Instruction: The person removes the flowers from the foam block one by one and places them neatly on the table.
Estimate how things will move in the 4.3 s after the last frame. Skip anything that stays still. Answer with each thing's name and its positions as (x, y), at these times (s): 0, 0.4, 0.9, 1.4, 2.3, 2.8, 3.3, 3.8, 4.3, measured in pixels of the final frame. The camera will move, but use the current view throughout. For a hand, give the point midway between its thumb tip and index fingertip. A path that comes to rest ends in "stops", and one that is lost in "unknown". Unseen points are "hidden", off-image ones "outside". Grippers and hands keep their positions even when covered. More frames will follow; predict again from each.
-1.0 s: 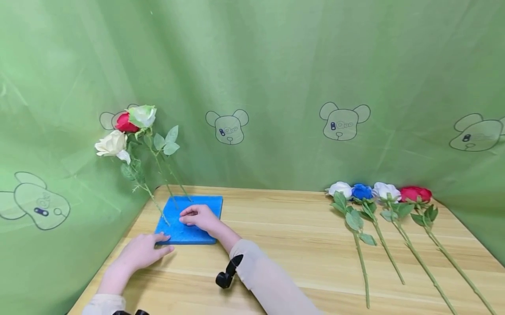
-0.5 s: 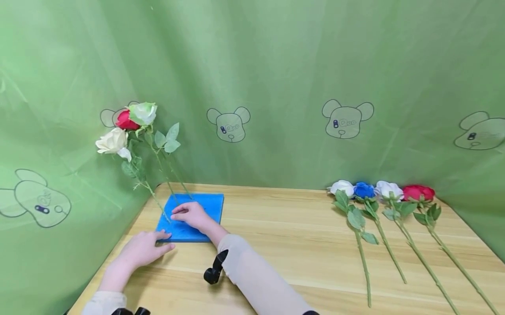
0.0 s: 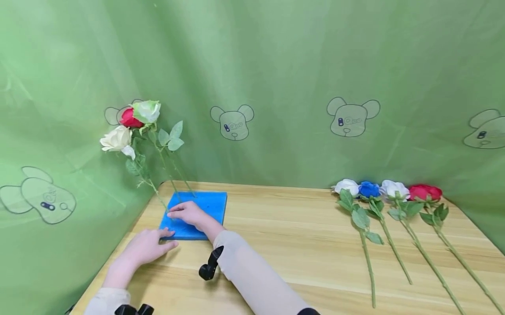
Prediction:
cream rose with stem: (140, 171) (140, 171) (139, 168) (157, 165) (199, 161) (212, 165) (221, 168) (226, 172) (236, 178)
right hand: (181, 212) (181, 213) (183, 213) (184, 211) (190, 207) (193, 208) (199, 211) (204, 218) (212, 224)

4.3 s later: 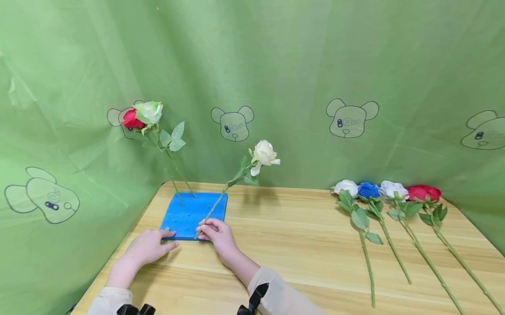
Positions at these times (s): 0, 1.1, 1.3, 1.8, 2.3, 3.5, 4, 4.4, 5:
cream rose with stem: (237, 179) (277, 189) (286, 190) (298, 195) (304, 204) (319, 215) (325, 217) stops
right hand: (213, 224) (252, 235) (261, 237) (276, 243) (292, 251) (325, 255) (341, 257) (344, 256) (348, 256)

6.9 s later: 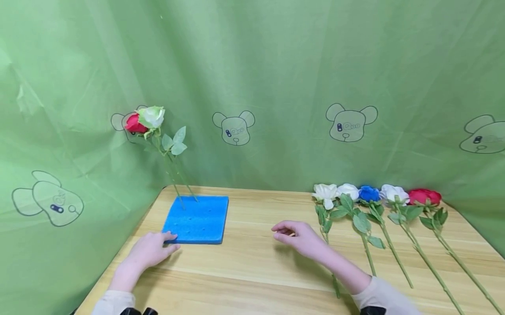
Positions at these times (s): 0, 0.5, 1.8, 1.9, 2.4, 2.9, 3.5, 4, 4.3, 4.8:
green-white rose with stem: (163, 155) (163, 155) (163, 155) (163, 155) (163, 155) (163, 155) (164, 154) (162, 155) (162, 155) (178, 155)
right hand: (285, 231) (256, 230) (214, 212) (212, 210) (203, 206) (198, 202) stops

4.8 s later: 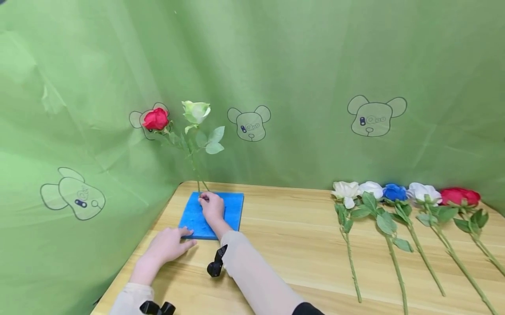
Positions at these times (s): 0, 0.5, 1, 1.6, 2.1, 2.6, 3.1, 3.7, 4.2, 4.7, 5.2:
green-white rose with stem: (194, 151) (221, 152) (226, 153) (240, 165) (250, 167) (259, 173) (266, 178) (272, 185) (281, 192) (290, 197) (296, 203)
right hand: (212, 196) (215, 194) (216, 196) (219, 203) (223, 208) (228, 216) (234, 224) (242, 234) (253, 243) (265, 251) (278, 262)

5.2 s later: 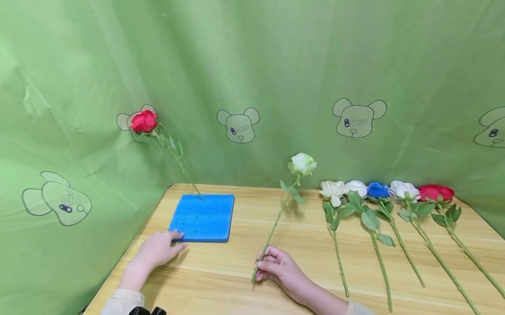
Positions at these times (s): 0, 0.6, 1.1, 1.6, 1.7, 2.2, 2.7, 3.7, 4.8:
green-white rose with stem: (286, 202) (294, 216) (302, 221) (312, 220) (313, 220) (314, 223) (317, 225) (304, 224) (304, 224)
right hand: (269, 261) (287, 270) (298, 268) (316, 266) (318, 266) (325, 260) (335, 255) (333, 248) (289, 226)

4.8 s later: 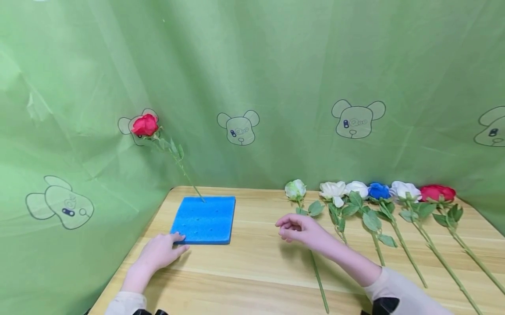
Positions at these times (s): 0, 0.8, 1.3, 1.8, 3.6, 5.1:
red rose with stem: (174, 154) (174, 154) (174, 154) (174, 154) (172, 154) (193, 154)
right hand: (290, 228) (255, 215) (235, 214) (225, 206) (211, 195) (215, 193)

